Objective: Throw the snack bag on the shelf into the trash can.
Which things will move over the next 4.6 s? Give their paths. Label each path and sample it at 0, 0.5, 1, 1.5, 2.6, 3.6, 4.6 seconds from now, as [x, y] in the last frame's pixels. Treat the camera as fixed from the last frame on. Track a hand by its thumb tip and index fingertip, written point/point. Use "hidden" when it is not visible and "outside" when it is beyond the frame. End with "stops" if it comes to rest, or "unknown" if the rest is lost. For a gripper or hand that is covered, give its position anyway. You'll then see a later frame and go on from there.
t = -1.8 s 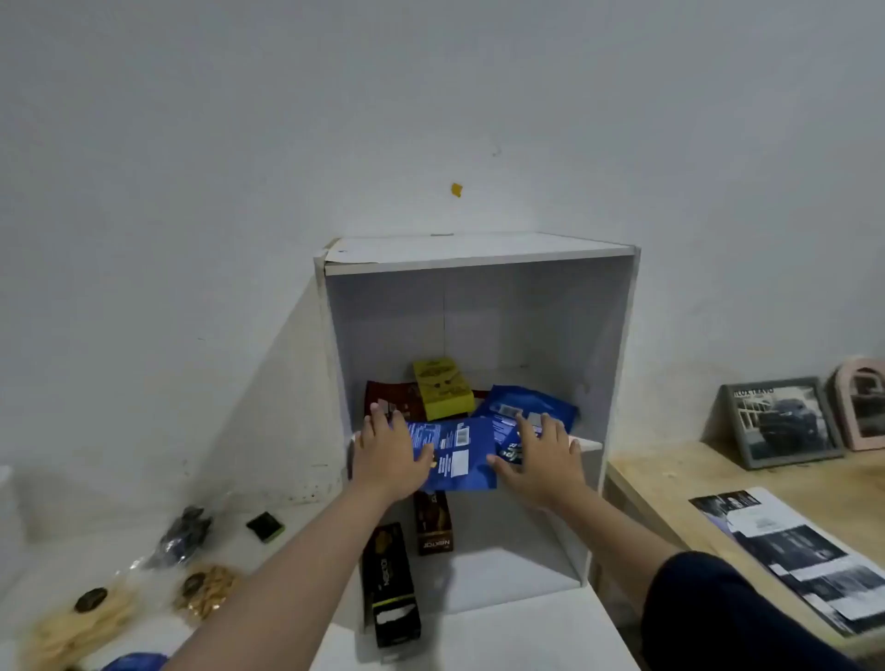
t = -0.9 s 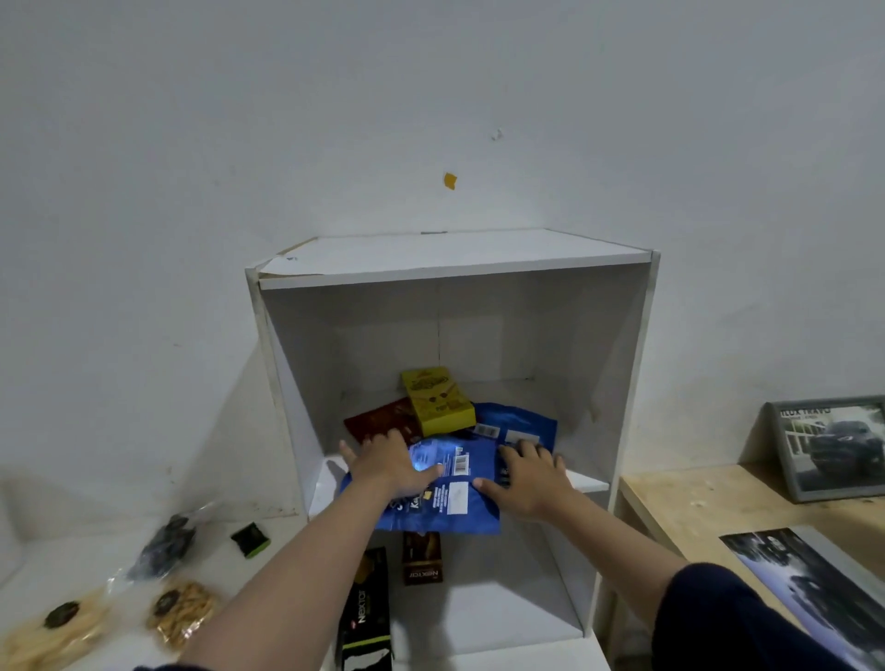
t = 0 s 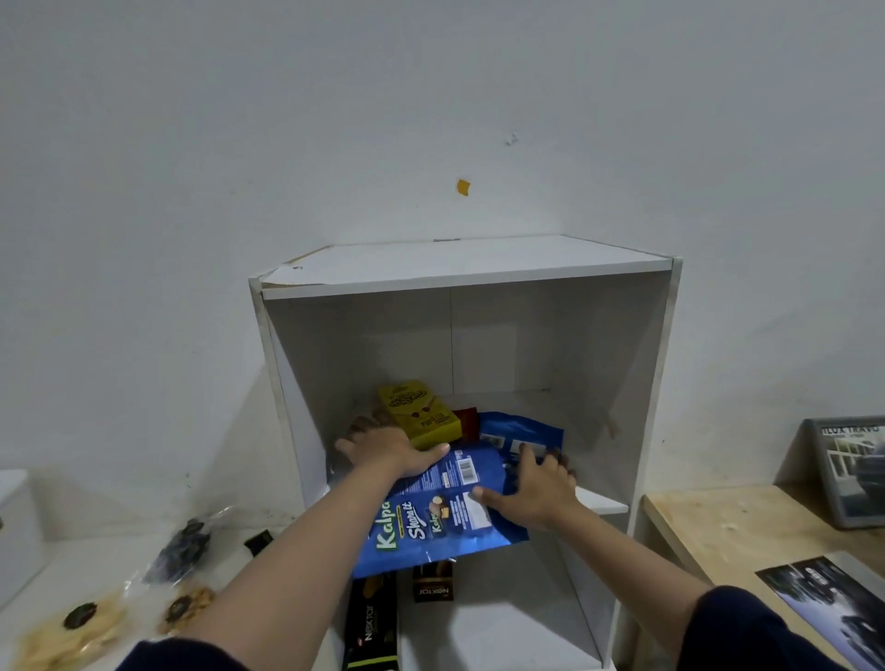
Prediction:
bunch of blue and red snack bags: [442, 498] [446, 497] [445, 503] [463, 508] [500, 556] outside hidden
yellow snack box: [418, 414] [416, 409] [422, 402] [424, 410] [432, 404] outside hidden
left hand: [455, 442]/[396, 443] [424, 433]/[413, 434] [438, 440]/[416, 431] [443, 447]/[426, 445] [429, 468]/[424, 451] unknown
right hand: [470, 486]/[521, 446] [472, 490]/[511, 455] [474, 483]/[517, 453] [478, 480]/[520, 453] [529, 519]/[543, 503] outside unknown

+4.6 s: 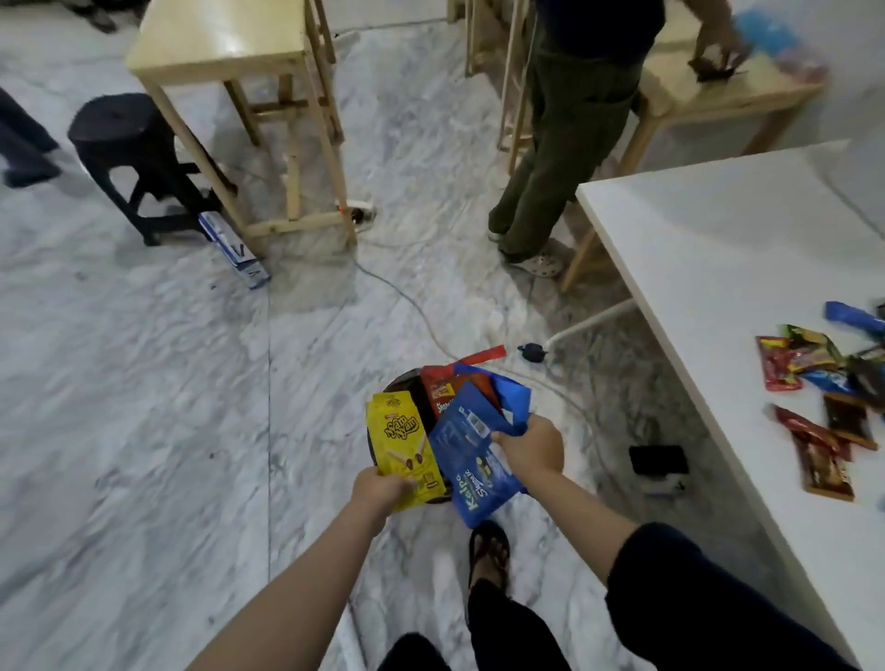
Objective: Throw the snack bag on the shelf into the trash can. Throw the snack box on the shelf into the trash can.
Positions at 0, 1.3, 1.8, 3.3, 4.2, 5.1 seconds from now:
bunch of blue and red snack bags: [473, 436] [448, 423] [448, 423] hidden hidden hidden
left hand: [422, 487]/[408, 479] [444, 444]/[436, 449] [506, 505]/[484, 480] outside outside outside
right hand: [493, 431]/[506, 433] [481, 438]/[503, 426] [544, 511]/[588, 503] outside outside outside

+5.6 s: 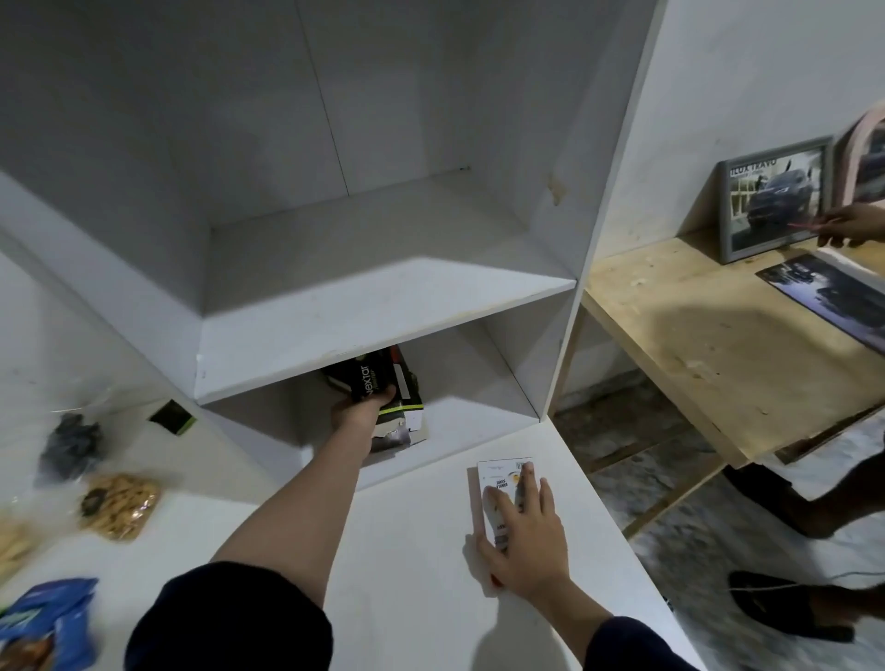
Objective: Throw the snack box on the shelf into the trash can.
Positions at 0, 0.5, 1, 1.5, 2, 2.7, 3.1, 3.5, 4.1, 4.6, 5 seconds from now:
black and green Nextar box: [384, 393] [401, 382] [388, 386] [402, 381] [437, 417] [436, 454] [418, 500] [376, 635] outside hidden hidden
brown Nextar box: hidden hidden hidden hidden hidden [389, 543] [397, 603] outside outside hidden hidden
white and red snack box: [506, 515] [504, 510] [505, 509] [505, 506] [503, 513] [514, 533] [528, 582] [541, 667] outside hidden hidden
left hand: [399, 387]/[379, 398] [405, 359]/[363, 370] [401, 364]/[376, 380] [410, 365]/[385, 355] [447, 420]/[423, 415] [449, 475]/[425, 485] [446, 527]/[425, 536] [412, 650]/[385, 624] unknown
right hand: [475, 536]/[490, 503] [473, 539]/[487, 502] [473, 541]/[488, 504] [472, 537]/[488, 500] [475, 528]/[488, 500] [482, 531]/[542, 495] [505, 568]/[554, 544] [514, 658]/[553, 603] outside unknown

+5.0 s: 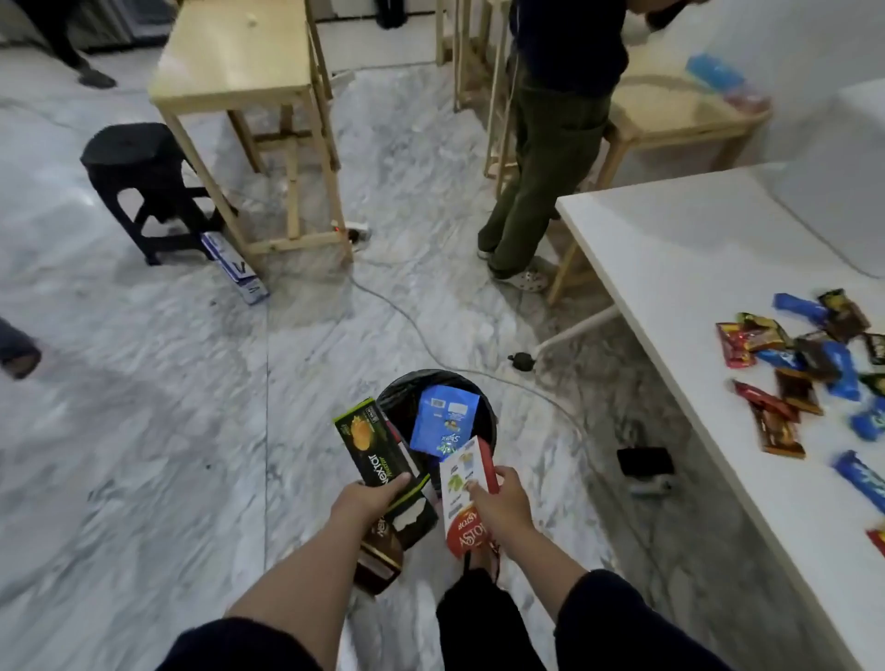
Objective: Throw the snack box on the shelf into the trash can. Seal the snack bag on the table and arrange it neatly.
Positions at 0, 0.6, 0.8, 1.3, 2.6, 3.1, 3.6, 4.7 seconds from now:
black and green Nextar box: [386, 468] [423, 405] [421, 407] [421, 407] hidden hidden hidden hidden
brown Nextar box: [376, 556] [425, 449] [428, 435] hidden hidden hidden hidden hidden
white and red snack box: [467, 495] [447, 405] [445, 415] [451, 403] hidden hidden hidden hidden
left hand: [416, 474]/[394, 496] [431, 407]/[404, 428] [422, 412]/[407, 421] [452, 392]/[438, 403] outside outside outside outside
right hand: [472, 483]/[486, 470] [443, 414]/[463, 404] [445, 422]/[465, 412] [478, 394]/[502, 390] outside outside outside outside

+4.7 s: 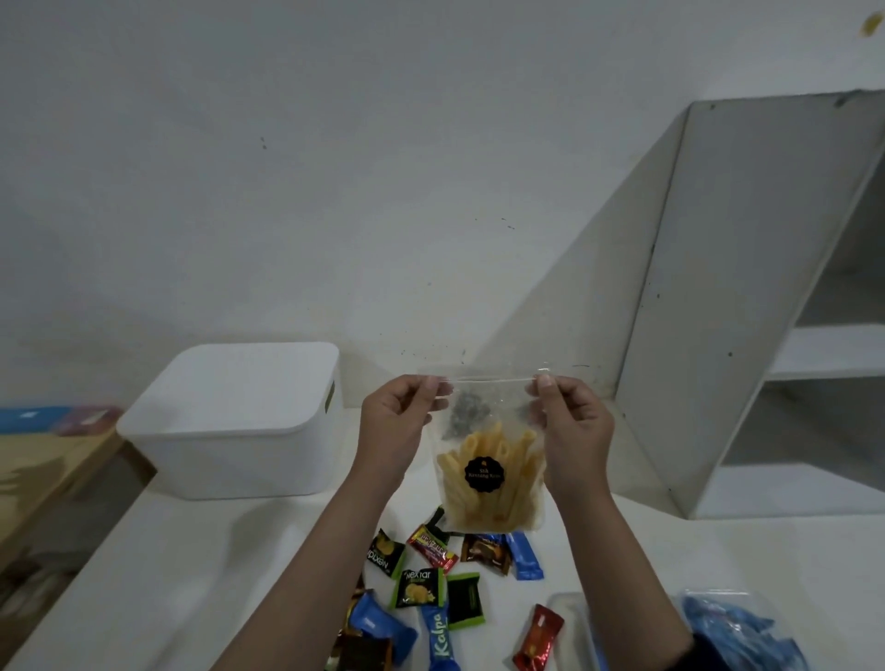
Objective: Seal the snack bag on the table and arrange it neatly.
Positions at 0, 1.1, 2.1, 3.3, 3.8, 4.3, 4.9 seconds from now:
clear zip bag of yellow snack sticks: [487, 463] [481, 477] [460, 512] [455, 521] [445, 513] [417, 516] [426, 522]
left hand: [432, 380]/[447, 383] [441, 387]/[448, 397] [473, 418]/[474, 423] [452, 421]/[457, 421] [452, 423]/[453, 421] [433, 414]/[444, 423] [453, 436]/[449, 428]
right hand: [544, 379]/[534, 384] [530, 390]/[522, 397] [486, 423]/[484, 425] [471, 418]/[473, 421] [466, 425]/[469, 426] [463, 432]/[470, 434] [465, 438]/[466, 445]

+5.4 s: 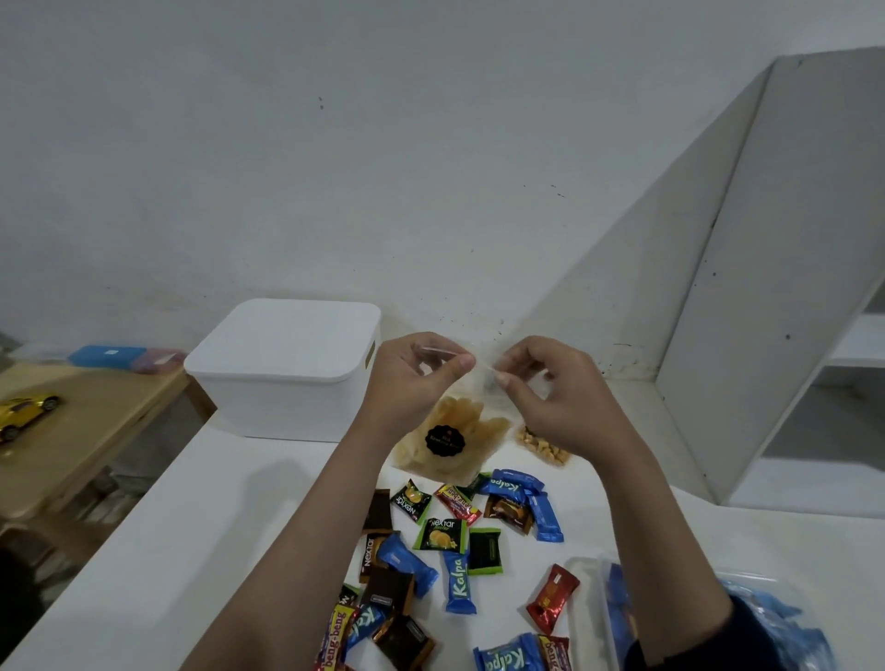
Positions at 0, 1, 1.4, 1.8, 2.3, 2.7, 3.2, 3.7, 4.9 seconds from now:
clear zip bag of yellow snack sticks: [449, 433] [476, 466] [482, 434] [479, 469] [488, 453] [498, 465] [481, 494] [480, 468] [480, 460]
left hand: [475, 359]/[472, 359] [504, 381]/[497, 383] [482, 367]/[475, 373] [496, 376]/[490, 381] [483, 388]/[488, 388] [462, 406]/[468, 398] [458, 419]/[471, 407] [460, 400]/[468, 383] [481, 429]/[482, 412]
right hand: [498, 373]/[496, 373] [515, 388]/[502, 389] [518, 372]/[522, 355] [508, 383]/[530, 362] [517, 386]/[544, 365] [533, 390]/[544, 367] [504, 419]/[497, 415] [504, 427]/[499, 433] [499, 433]/[497, 432]

